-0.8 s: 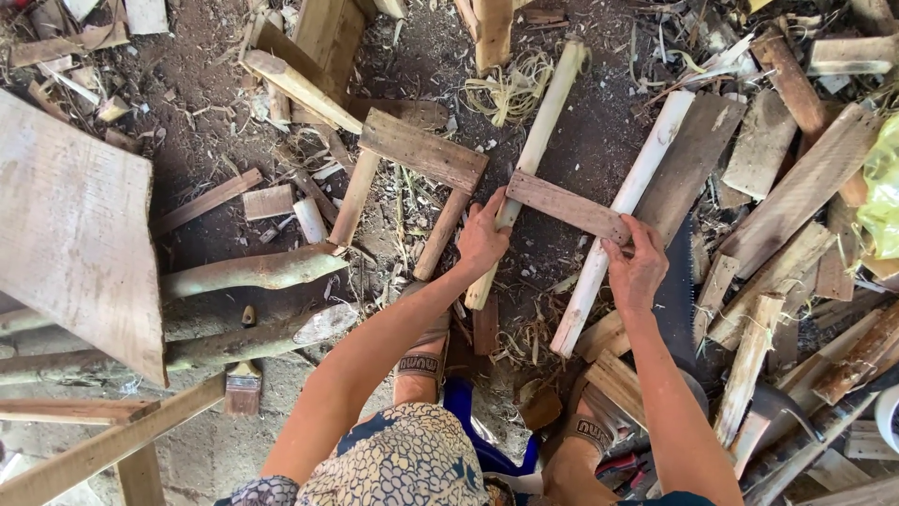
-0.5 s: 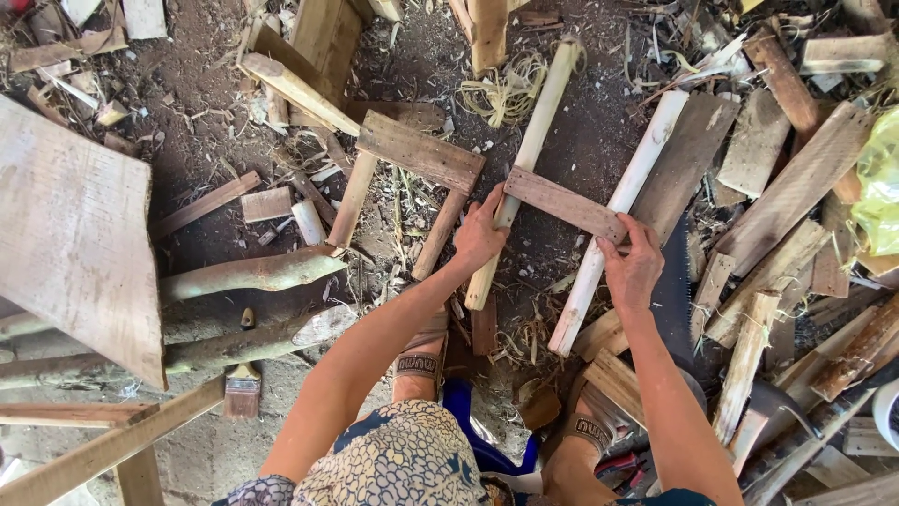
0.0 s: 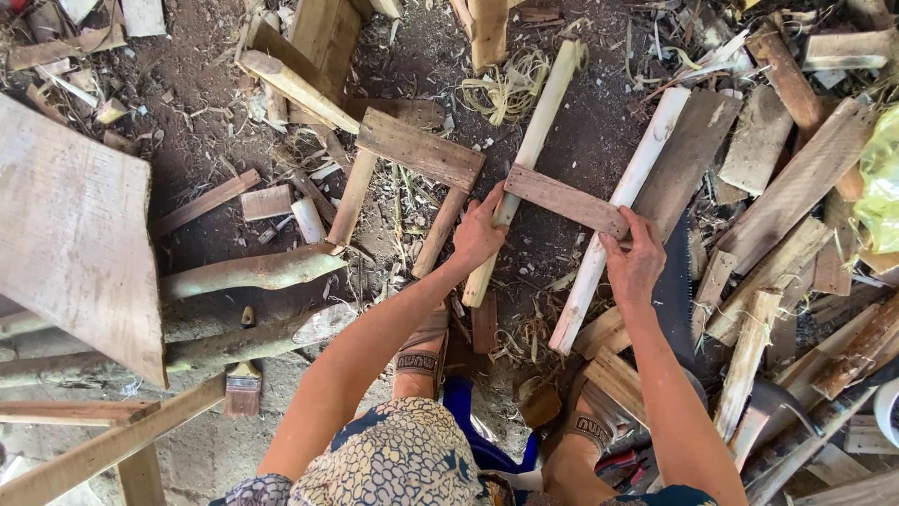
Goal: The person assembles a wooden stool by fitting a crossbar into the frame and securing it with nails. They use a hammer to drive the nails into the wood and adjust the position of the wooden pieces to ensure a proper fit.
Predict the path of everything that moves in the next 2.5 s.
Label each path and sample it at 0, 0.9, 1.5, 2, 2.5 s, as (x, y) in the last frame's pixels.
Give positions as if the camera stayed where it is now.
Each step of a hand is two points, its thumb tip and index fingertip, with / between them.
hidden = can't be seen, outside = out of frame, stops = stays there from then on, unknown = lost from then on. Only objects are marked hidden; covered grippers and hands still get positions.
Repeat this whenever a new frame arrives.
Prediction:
right hand: (605, 228)/(623, 205) (594, 239)/(634, 222) (595, 242)/(634, 223) (591, 243)/(632, 225) (588, 225)/(612, 188)

